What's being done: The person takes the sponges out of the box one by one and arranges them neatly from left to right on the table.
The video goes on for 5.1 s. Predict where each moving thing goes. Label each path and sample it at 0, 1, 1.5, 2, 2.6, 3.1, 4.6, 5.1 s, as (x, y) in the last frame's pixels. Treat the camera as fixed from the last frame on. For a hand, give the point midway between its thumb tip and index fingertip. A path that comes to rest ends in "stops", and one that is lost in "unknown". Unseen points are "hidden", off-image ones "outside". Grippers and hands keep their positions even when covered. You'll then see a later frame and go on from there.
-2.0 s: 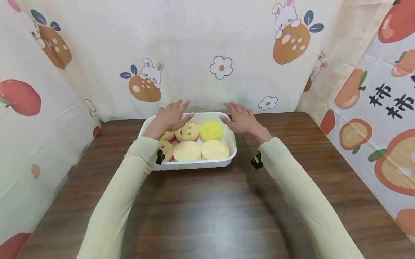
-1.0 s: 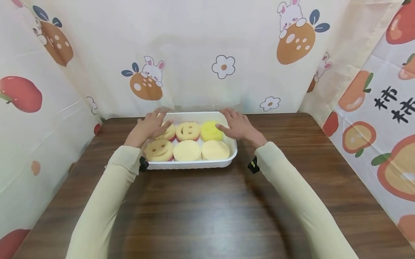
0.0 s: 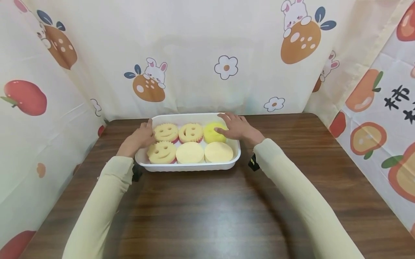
bright yellow smiley sponge: (215, 132) (215, 132) (215, 132) (214, 132) (213, 131) (214, 130) (219, 123) (227, 123)
left hand: (151, 126) (145, 134) stops
right hand: (217, 122) (214, 126) (213, 127) (214, 129) (214, 129) (213, 127) (223, 114) (233, 112)

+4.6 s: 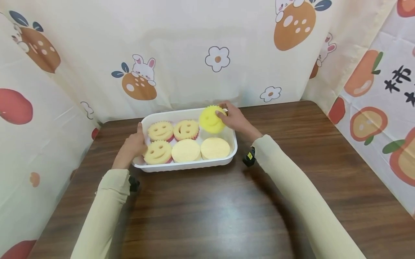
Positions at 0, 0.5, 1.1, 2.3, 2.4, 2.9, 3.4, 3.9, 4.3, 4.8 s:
bright yellow smiley sponge: (213, 119) (221, 118) (230, 115) (244, 117) (244, 118) (244, 121) (244, 124) stops
right hand: (217, 108) (227, 106) (237, 103) (254, 107) (254, 108) (253, 111) (254, 114) stops

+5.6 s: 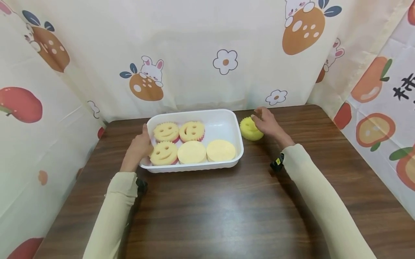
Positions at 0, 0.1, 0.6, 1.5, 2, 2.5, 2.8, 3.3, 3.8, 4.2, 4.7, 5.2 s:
right hand: (255, 111) (255, 110) (249, 108) (236, 104) (229, 104) (221, 104) (216, 105) (212, 105) (206, 106) (205, 109) (200, 112) (196, 116)

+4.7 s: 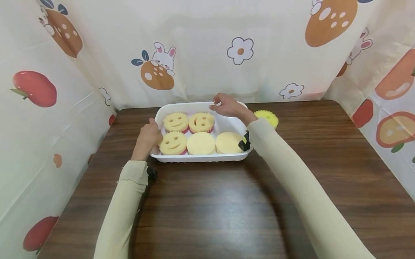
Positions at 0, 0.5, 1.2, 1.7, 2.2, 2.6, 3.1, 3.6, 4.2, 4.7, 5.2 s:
cream and pink smiley sponge: (202, 123) (202, 123) (202, 123) (201, 123) (200, 123) (200, 123) (200, 122) (204, 121) (212, 113) (222, 109) (235, 108)
right hand: (212, 103) (207, 108) (205, 114) (205, 116) (206, 120) (206, 119) (205, 116) (210, 114) (220, 105) (231, 103) (245, 102)

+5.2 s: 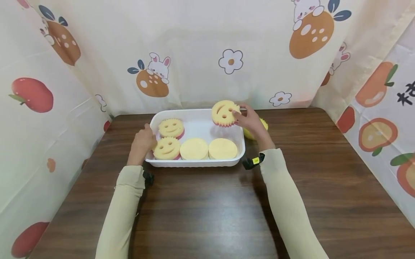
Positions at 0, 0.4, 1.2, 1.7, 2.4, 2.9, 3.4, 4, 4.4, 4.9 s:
cream and pink smiley sponge: (226, 114) (231, 112) (252, 112) (261, 112) (277, 114) (284, 119) (283, 124) (282, 127) stops
right hand: (235, 108) (242, 108) (265, 109) (275, 109) (292, 111) (298, 115) (297, 121) (296, 124) stops

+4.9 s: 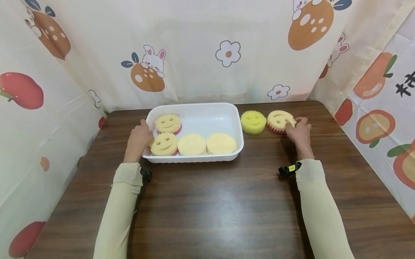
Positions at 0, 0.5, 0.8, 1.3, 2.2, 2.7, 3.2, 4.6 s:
right hand: (295, 121) (294, 117) (286, 110) (271, 105) (240, 104) (225, 98) (213, 94) (190, 99)

